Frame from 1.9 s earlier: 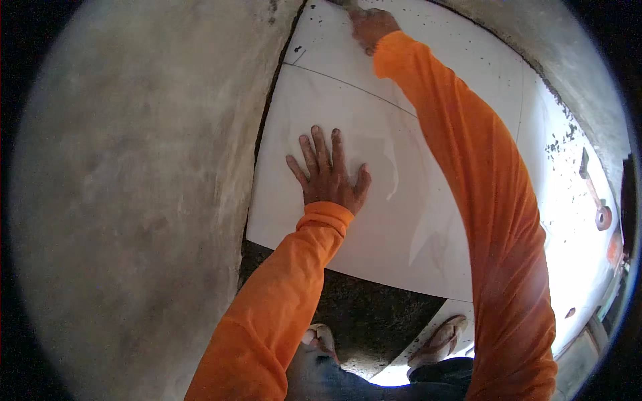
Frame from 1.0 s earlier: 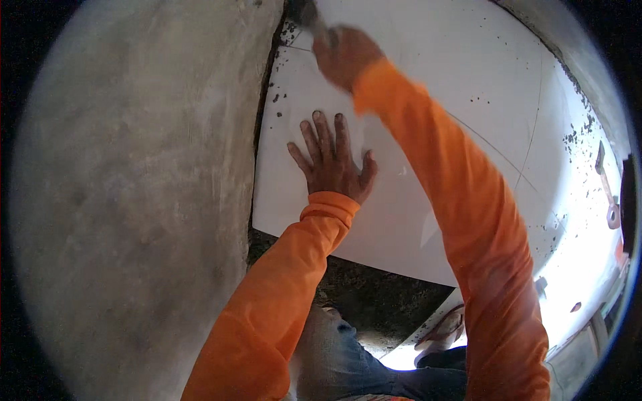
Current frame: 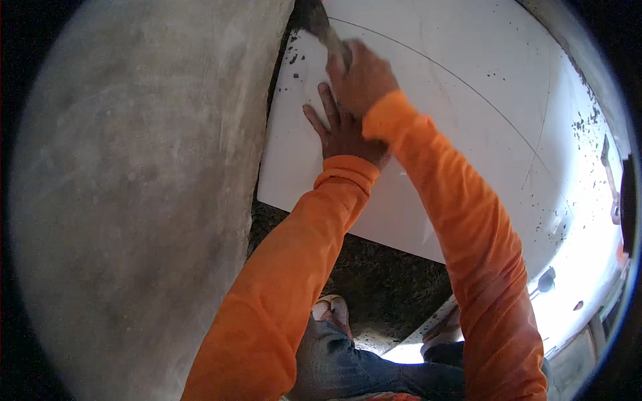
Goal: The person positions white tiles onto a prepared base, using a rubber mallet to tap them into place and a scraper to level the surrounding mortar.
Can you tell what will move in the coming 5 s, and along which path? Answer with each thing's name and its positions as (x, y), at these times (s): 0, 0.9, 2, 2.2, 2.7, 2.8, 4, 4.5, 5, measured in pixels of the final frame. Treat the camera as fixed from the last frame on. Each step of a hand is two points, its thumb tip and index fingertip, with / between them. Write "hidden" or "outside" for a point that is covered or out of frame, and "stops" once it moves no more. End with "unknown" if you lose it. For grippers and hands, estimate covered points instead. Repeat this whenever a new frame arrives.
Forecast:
wooden-handled scraper: (324, 28) (313, 72) (265, 192) (274, 183) (352, 280) (385, 299) (394, 307) stops
left hand: (387, 125)/(358, 84) (333, 264)/(319, 237) (287, 309)/(286, 296) (265, 333)/(261, 317) (329, 193)/(310, 164) (369, 178)/(363, 141) outside (349, 20)/(300, 9) (300, 254)/(271, 240)
right hand: (332, 51)/(343, 50) (319, 109)/(329, 97) (273, 234)/(283, 214) (266, 234)/(275, 223) (371, 307)/(388, 297) (393, 306)/(408, 295) (424, 166)/(444, 133) stops

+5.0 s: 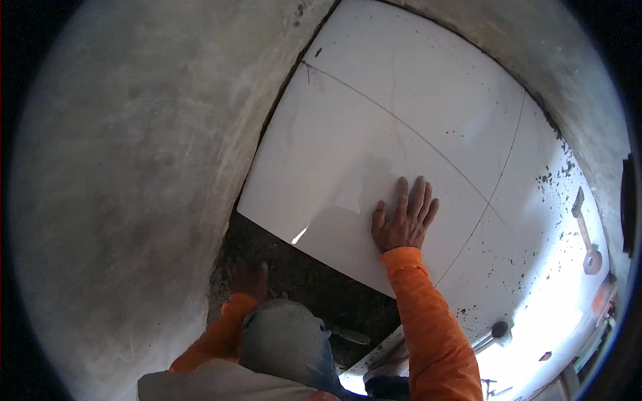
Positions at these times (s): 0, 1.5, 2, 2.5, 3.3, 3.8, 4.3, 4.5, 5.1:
left hand: (265, 265)/(242, 248) (347, 93)/(320, 70) (342, 81)/(316, 57) (341, 74)/(313, 54) (301, 204)/(274, 175) (254, 273)/(240, 251) (256, 332)/(266, 323) (255, 334)/(264, 326) (267, 327)/(275, 321)
right hand: (385, 206)/(406, 180) (389, 205)/(406, 179) (391, 206)/(409, 180) (394, 209)/(410, 180) (391, 207)/(409, 181) (387, 195)/(410, 173) (469, 220)/(487, 210) (499, 213)/(513, 202) (415, 172)/(443, 143)

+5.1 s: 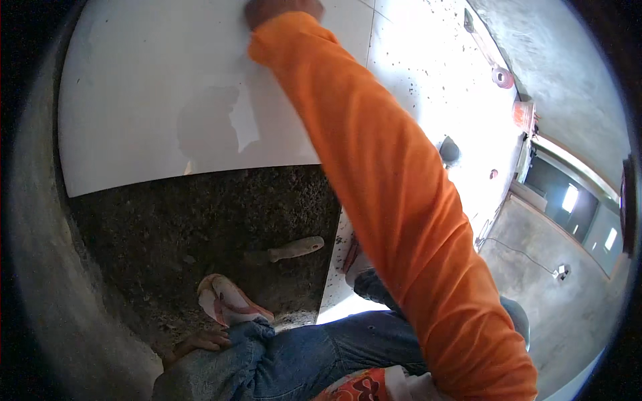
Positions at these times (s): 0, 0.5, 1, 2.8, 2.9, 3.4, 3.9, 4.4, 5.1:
rubber mallet with wooden handle: (448, 155) (448, 155) hidden (449, 149) (455, 92) hidden hidden hidden hidden
right hand: (271, 2)/outside outside outside (436, 167)/(439, 167) (447, 115)/(444, 123) unknown

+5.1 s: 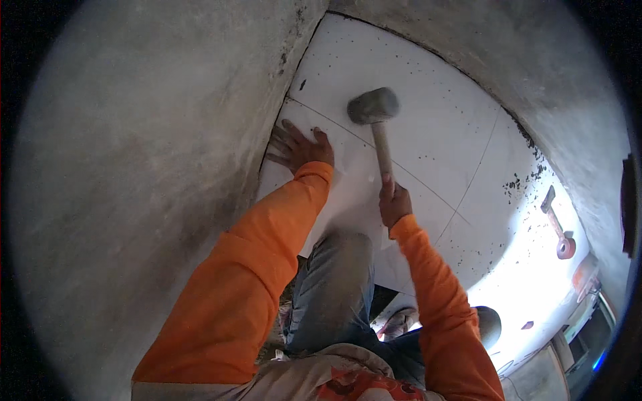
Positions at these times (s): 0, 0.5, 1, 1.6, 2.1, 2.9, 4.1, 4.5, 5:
rubber mallet with wooden handle: (379, 130) (376, 128) (388, 120) (445, 143) (439, 148) (365, 124) (365, 116) (404, 140) (385, 134)
right hand: (391, 180)/(386, 191) (386, 176)/(385, 187) (386, 175)/(384, 190) (390, 178)/(385, 192) (388, 174)/(384, 184) (366, 167)/(368, 175) (368, 162)/(369, 175) (390, 175)/(389, 186) (386, 184)/(387, 195)

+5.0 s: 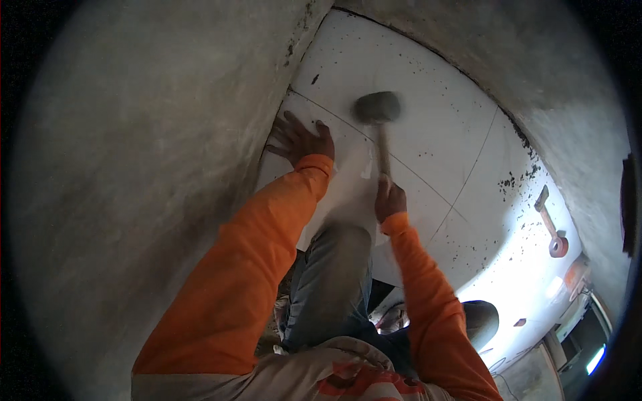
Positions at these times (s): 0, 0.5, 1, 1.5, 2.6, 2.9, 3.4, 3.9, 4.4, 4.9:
rubber mallet with wooden handle: (380, 129) (393, 127) (407, 184) (379, 186) (425, 216) (395, 199) (400, 193) (418, 189) (390, 205) (385, 209)
left hand: (311, 125)/(278, 115) (311, 126)/(278, 113) (301, 154)/(272, 138) (301, 150)/(274, 134) (333, 181)/(310, 156) (333, 186)/(312, 162) (329, 187)/(307, 162) (325, 189)/(303, 164) (329, 189)/(311, 163) (325, 183)/(307, 158)
right hand: (381, 178)/(381, 190) (391, 171)/(386, 189) (378, 213)/(379, 215) (378, 227)/(383, 235) (386, 242)/(386, 253) (385, 244)/(386, 253) (381, 241)/(383, 255) (385, 239)/(385, 251) (373, 238)/(371, 245) (379, 240)/(377, 247)

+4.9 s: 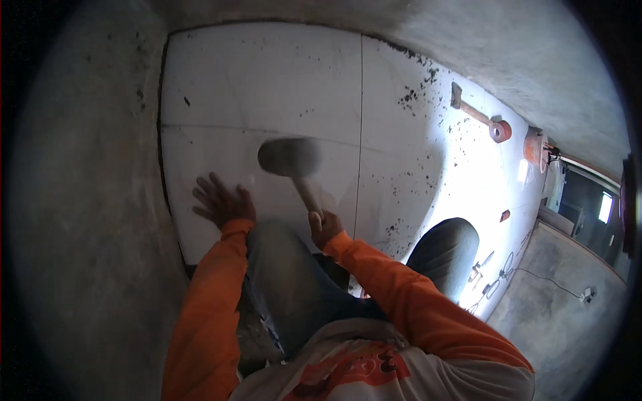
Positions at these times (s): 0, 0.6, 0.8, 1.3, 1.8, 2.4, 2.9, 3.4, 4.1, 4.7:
rubber mallet with wooden handle: (299, 177) (268, 148) (284, 167) (285, 149) (281, 144) (329, 175) (377, 61) (364, 62) (355, 73) (351, 112)
right hand: (306, 209)/(311, 216) (292, 201)/(297, 210) (308, 206)/(311, 215) (334, 179)/(349, 191) (331, 182)/(352, 196) (356, 201)/(366, 206) (367, 88)/(362, 104) (344, 103)/(358, 114) (351, 121)/(369, 125) (372, 138)/(389, 135)

